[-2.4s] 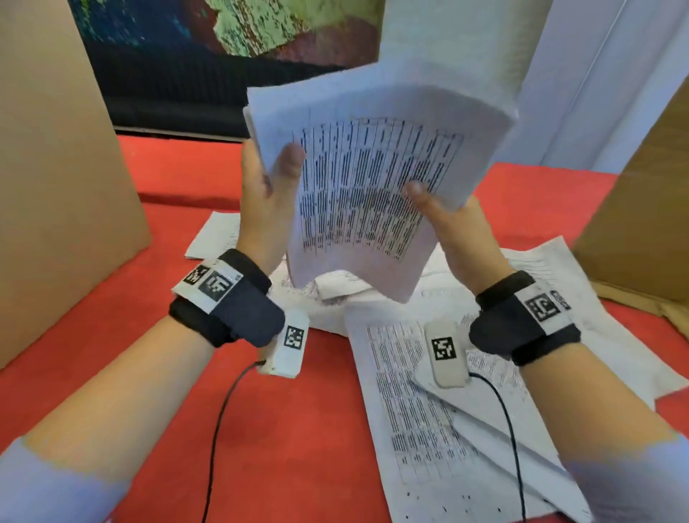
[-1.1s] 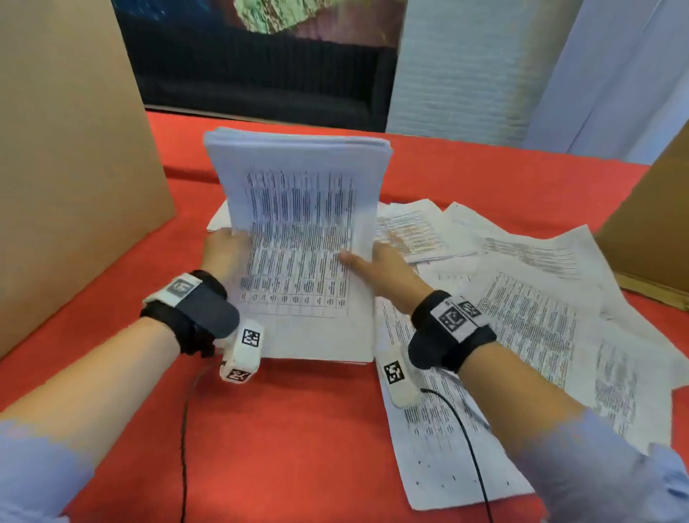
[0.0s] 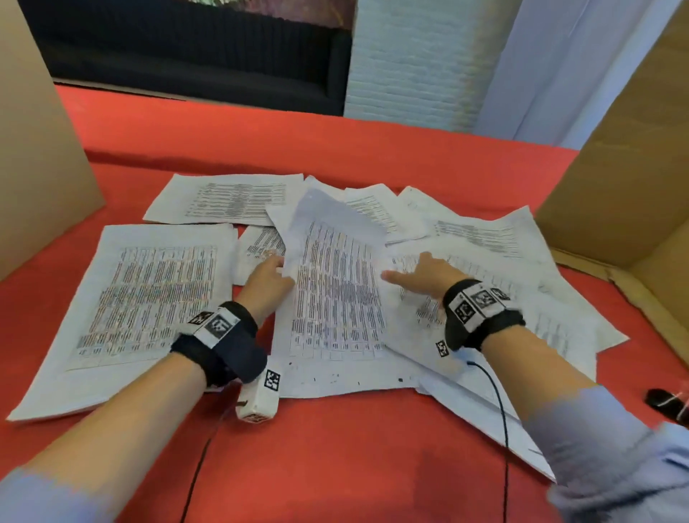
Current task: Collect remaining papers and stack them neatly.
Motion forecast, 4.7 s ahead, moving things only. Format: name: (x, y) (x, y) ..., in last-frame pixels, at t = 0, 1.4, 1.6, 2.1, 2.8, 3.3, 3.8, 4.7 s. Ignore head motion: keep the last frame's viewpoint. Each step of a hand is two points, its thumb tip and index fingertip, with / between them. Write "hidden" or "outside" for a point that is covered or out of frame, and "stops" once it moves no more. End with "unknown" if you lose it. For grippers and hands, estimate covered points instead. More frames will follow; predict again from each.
bundle of printed sheets: (336, 291) (392, 301) (374, 271) (365, 281) (369, 286) (363, 258) (368, 300) (355, 277)
left hand: (292, 281)/(300, 264) (338, 297)/(343, 284) (318, 275)/(325, 269) (328, 285)/(331, 273) (336, 279)/(330, 265) (318, 262)/(319, 265) (323, 282)/(325, 275) (309, 277)/(308, 270)
right hand: (382, 270)/(419, 260) (578, 344)/(603, 333) (549, 337)/(603, 341) (629, 218)/(647, 234) (422, 242)/(418, 254) (461, 307)/(486, 291) (536, 244)/(537, 253) (441, 257)/(441, 257)

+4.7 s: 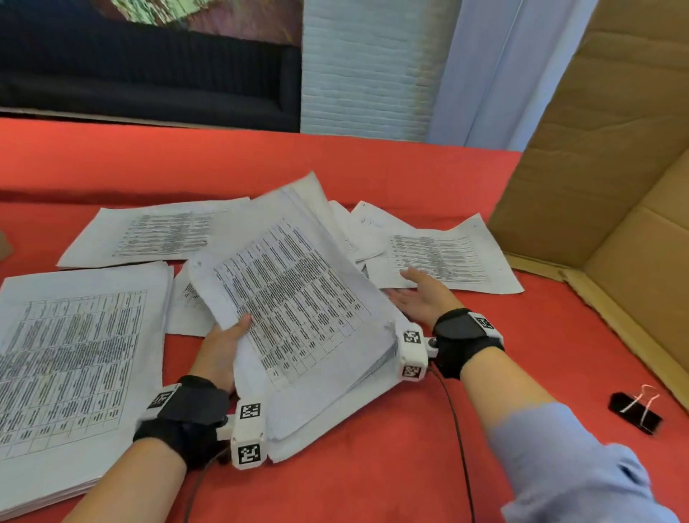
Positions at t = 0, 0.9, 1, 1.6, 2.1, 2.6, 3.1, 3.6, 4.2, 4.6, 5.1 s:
bundle of printed sheets: (301, 313) (322, 368) (320, 354) (322, 339) (324, 338) (337, 292) (301, 243) (305, 196) (332, 179) (339, 256) (336, 282)
creased printed sheet: (441, 257) (298, 289) (310, 316) hidden hidden hidden hidden hidden hidden hidden hidden
left hand: (252, 316)/(253, 306) (260, 321)/(274, 328) (250, 307)/(271, 317) (271, 333)/(265, 307) (255, 299)/(271, 304) (288, 277)/(284, 269) (230, 160)/(240, 170) (215, 78)/(209, 89) (262, 200)/(245, 188) (256, 287)/(260, 300) (266, 260)/(260, 279)
right hand: (397, 276)/(398, 274) (367, 312)/(361, 329) (370, 334)/(369, 351) (386, 288)/(390, 282) (426, 285)/(422, 277) (381, 270)/(375, 266) (372, 178)/(363, 170) (361, 112)/(365, 87) (373, 185)/(373, 174) (374, 279)/(370, 272) (366, 317)/(363, 309)

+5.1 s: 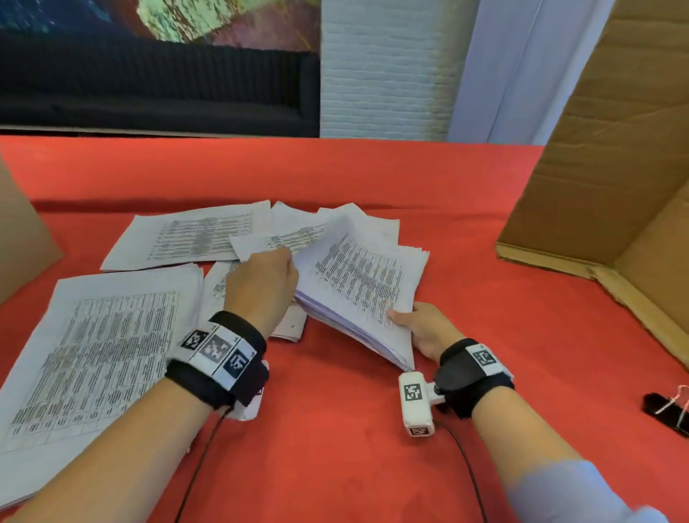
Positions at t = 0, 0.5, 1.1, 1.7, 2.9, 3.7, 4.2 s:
bundle of printed sheets: (355, 280) (367, 277) (367, 289) (365, 286) (321, 214) (319, 232) (305, 241)
left hand: (288, 260)/(283, 278) (291, 250)/(292, 264) (299, 209)/(293, 226) (211, 174)/(213, 163) (243, 183)/(248, 189) (279, 226)/(274, 208) (281, 232)/(279, 223)
right hand: (385, 315)/(383, 307) (394, 302)/(386, 300) (400, 287)/(390, 302) (396, 310)/(391, 307) (380, 247)/(375, 229) (355, 184)/(416, 134) (290, 160)/(258, 106)

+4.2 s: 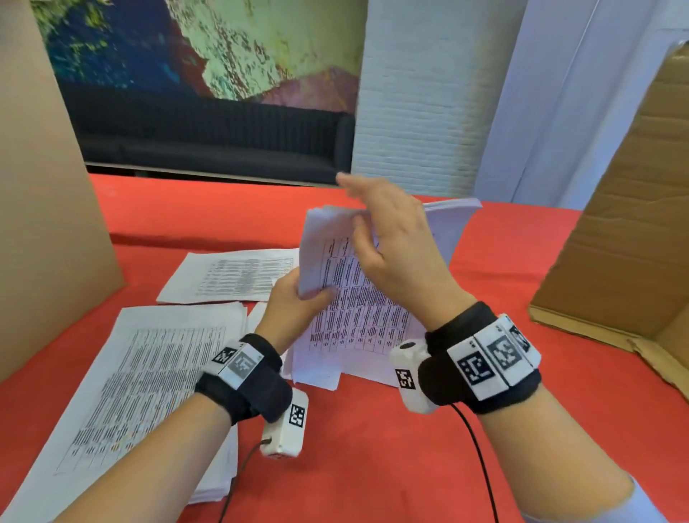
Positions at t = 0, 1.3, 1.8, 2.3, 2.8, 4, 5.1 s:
bundle of printed sheets: (361, 297) (255, 283) hidden hidden hidden hidden hidden
small pile of printed sheets: (370, 293) (370, 293) (370, 293) (354, 294) (347, 297) (351, 305) (378, 342)
left hand: (335, 285)/(334, 276) (194, 285)/(194, 276) (216, 314)/(214, 300) (303, 311)/(288, 282) (301, 316)/(298, 303) (295, 295)/(298, 291) (331, 331)/(333, 308)
right hand: (360, 229)/(339, 184) (294, 318)/(301, 305) (372, 313)/(386, 312) (389, 326)/(392, 326) (387, 335)/(382, 324) (471, 367)/(457, 361) (401, 344)/(400, 342)

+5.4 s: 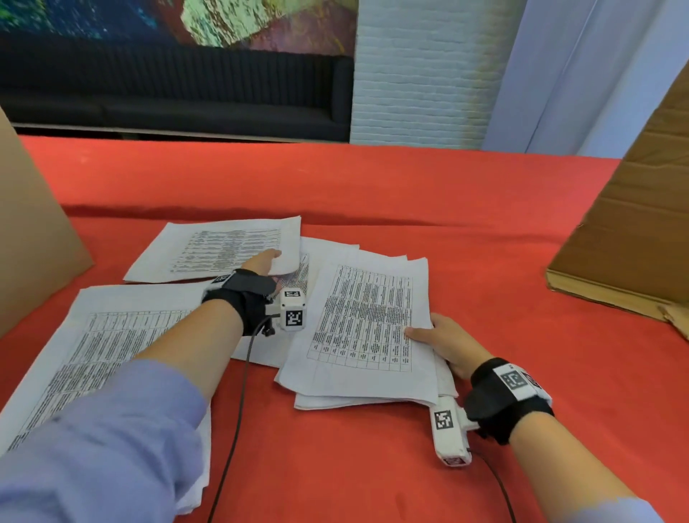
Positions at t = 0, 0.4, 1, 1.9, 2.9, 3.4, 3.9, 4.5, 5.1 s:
thick stack of printed papers: (102, 350) (102, 350) (102, 350) (102, 350) (102, 350) (102, 350) (102, 350) (102, 350) (57, 429)
small pile of printed sheets: (366, 324) (368, 327) (367, 326) (377, 323) (371, 296) (357, 267) (369, 257) (332, 254) hidden
printed sheet with table: (215, 248) (317, 246) hidden hidden hidden hidden hidden hidden hidden
printed sheet with table: (301, 275) (301, 275) (290, 293) (347, 154) hidden hidden hidden hidden hidden
left hand: (288, 254)/(275, 262) (321, 270)/(331, 252) (283, 281)/(254, 258) (297, 135)/(291, 141) (297, 241)/(303, 228) (310, 206)/(302, 190) (317, 265)/(322, 250) (273, 269)/(274, 274) (48, 392)/(7, 391)
right hand: (405, 332)/(398, 326) (407, 331)/(399, 327) (410, 325)/(404, 325) (421, 329)/(411, 323) (404, 284)/(401, 260) (415, 227)/(412, 211) (388, 280)/(390, 257) (374, 285)/(385, 282) (185, 391)/(202, 378)

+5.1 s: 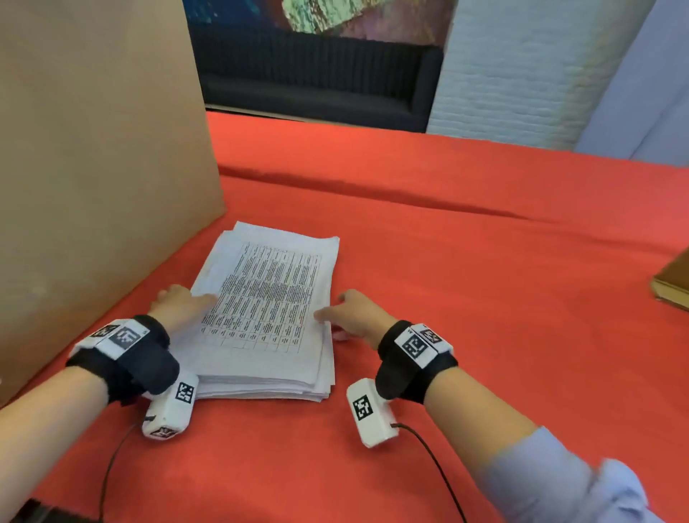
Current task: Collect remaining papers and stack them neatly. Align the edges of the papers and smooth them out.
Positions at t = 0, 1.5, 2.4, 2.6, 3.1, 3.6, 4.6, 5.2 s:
thick stack of printed papers: (264, 307) (515, 167) (395, 253) (398, 253) (459, 274) (467, 279) (476, 277) (481, 270)
left hand: (212, 297)/(182, 293) (450, 138)/(441, 124) (343, 244)/(343, 267) (345, 259)/(339, 272) (349, 255)/(352, 230) (364, 262)/(357, 223) (368, 243)/(376, 230) (407, 238)/(398, 237)
right hand: (314, 315)/(323, 310) (565, 138)/(570, 123) (456, 303)/(445, 284) (459, 296)/(454, 277) (554, 281)/(543, 267) (552, 298)/(542, 269) (559, 268)/(561, 255) (546, 288)/(547, 270)

